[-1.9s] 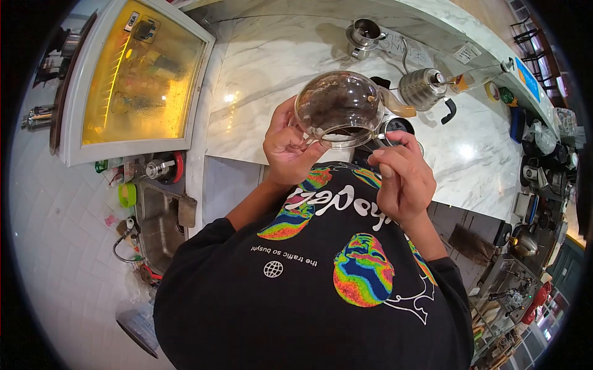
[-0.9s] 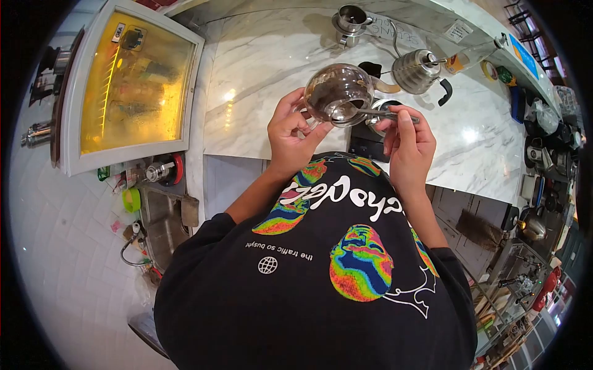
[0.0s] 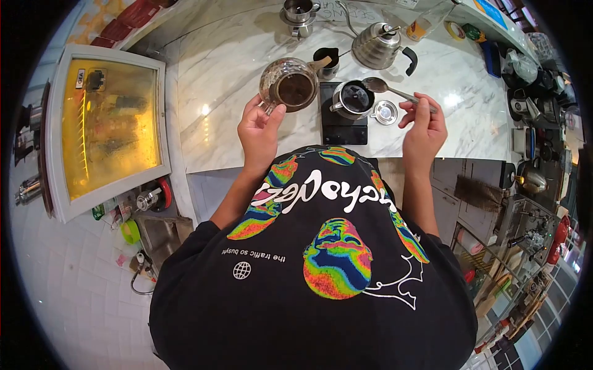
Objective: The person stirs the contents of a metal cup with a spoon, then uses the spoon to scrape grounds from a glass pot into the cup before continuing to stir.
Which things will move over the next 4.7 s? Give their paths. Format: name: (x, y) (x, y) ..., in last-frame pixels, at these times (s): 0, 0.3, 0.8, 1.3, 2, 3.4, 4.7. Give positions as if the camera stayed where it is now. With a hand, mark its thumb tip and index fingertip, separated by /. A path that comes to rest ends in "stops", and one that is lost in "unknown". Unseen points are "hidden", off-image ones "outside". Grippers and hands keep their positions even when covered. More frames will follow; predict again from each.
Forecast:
glass pot with coffee grounds: (290, 84) (285, 86) (288, 87) (291, 86) (319, 84) (285, 112) (279, 122)
short metal spoon: (397, 92) (384, 90) (339, 114) (345, 118) (345, 96) (356, 104) (287, 114)
left hand: (281, 107)/(270, 125) (277, 109)/(267, 126) (283, 122)/(266, 135) (289, 124)/(266, 137) (311, 116)/(292, 130) (275, 122)/(277, 128) (280, 147)/(269, 141)
right hand: (421, 100)/(412, 94) (396, 105)/(395, 95) (354, 124)/(350, 119) (356, 132)/(344, 123) (381, 94)/(364, 91) (372, 116)/(369, 105) (286, 123)/(286, 107)

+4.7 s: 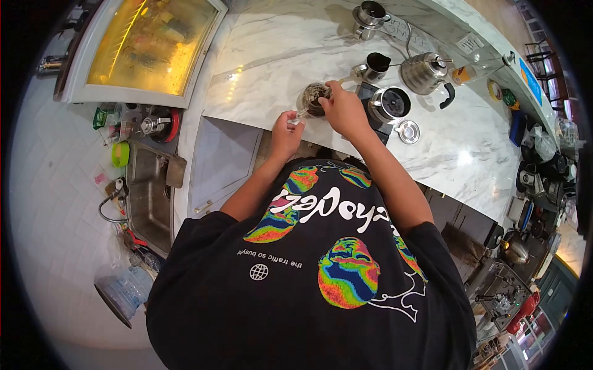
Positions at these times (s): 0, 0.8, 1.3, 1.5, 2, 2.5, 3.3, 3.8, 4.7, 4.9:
long metal bar spoon: (396, 65) (409, 63) (440, 79) (464, 99) (459, 129) (451, 127) (453, 124) (451, 128) (459, 126) (456, 126)
left hand: (304, 122)/(296, 114) (312, 131)/(299, 119) (318, 130)/(303, 119) (347, 120)/(335, 106) (379, 108)/(377, 99) (373, 111)/(370, 101) stops
right hand: (323, 100)/(329, 87) (414, 54)/(418, 54) (451, 82)/(440, 80) (478, 104)/(465, 98) (464, 133)/(457, 129) (454, 131)/(450, 126) (455, 130)/(451, 125) (454, 133)/(451, 127) (460, 132)/(455, 126) (458, 129)/(451, 125)

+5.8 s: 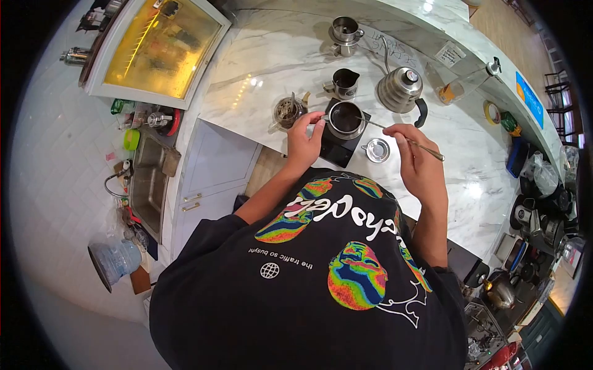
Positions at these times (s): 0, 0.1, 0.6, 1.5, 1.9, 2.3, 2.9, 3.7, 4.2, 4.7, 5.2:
long metal bar spoon: (393, 132) (386, 133) (392, 128) (389, 128) (392, 129) (395, 128) (390, 127) (374, 137) (359, 144) (352, 154) (342, 155)
right hand: (393, 135)/(388, 132) (388, 134)/(382, 131) (396, 131)/(391, 129) (389, 130)/(384, 126) (393, 131)/(389, 128) (397, 131)/(392, 129) (391, 130)/(386, 127) (375, 143)/(373, 137) (357, 151)/(357, 142) (352, 163)/(351, 155) (343, 161)/(343, 154)

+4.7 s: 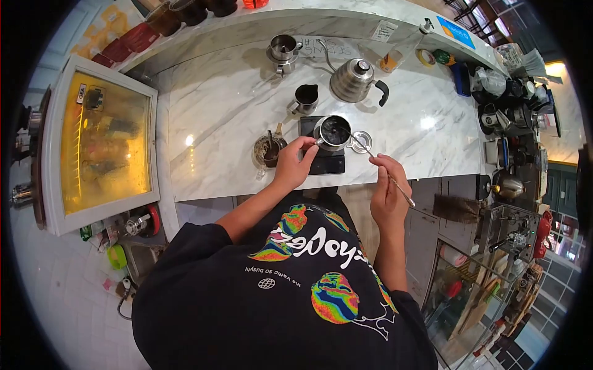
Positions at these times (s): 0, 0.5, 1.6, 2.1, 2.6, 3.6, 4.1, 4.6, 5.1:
long metal bar spoon: (375, 160) (369, 165) (363, 165) (369, 165) (366, 162) (368, 165) (366, 166) (361, 164) (366, 164)
right hand: (380, 167)/(375, 161) (373, 169)/(369, 164) (363, 170)/(365, 165) (370, 171)/(369, 167) (370, 169)/(368, 166) (368, 169)/(368, 164) (367, 171)/(366, 166) (363, 168)/(361, 163) (369, 172)/(367, 166)

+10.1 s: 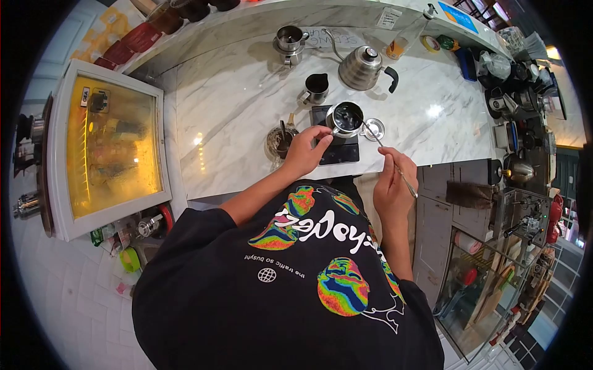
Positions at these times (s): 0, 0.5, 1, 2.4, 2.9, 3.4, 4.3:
right hand: (387, 157)/(384, 151) (384, 156)/(381, 150) (380, 156)/(376, 149) (387, 157)/(384, 151) (390, 161)/(386, 155) (384, 164)/(379, 158) (398, 170)/(392, 161)

